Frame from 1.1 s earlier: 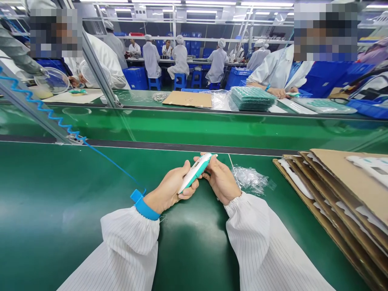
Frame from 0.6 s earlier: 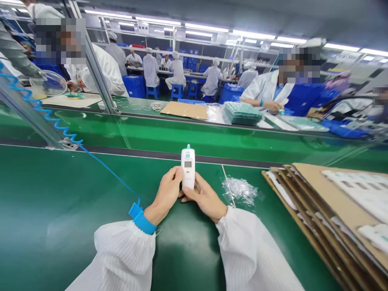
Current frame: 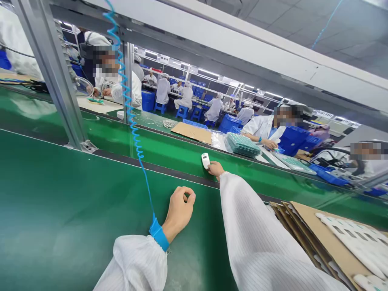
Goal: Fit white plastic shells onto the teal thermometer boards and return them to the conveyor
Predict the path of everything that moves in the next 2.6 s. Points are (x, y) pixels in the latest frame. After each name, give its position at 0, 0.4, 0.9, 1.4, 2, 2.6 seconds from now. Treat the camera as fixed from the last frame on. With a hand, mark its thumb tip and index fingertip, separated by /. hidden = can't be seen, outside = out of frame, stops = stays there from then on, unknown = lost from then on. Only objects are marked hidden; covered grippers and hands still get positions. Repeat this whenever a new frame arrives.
white and teal thermometer: (206, 162) (220, 165) stops
right hand: (205, 159)/(206, 160) (193, 184)/(191, 180) (198, 210)/(188, 195) (196, 214)/(186, 199) (196, 217)/(187, 201) (197, 218)/(188, 203)

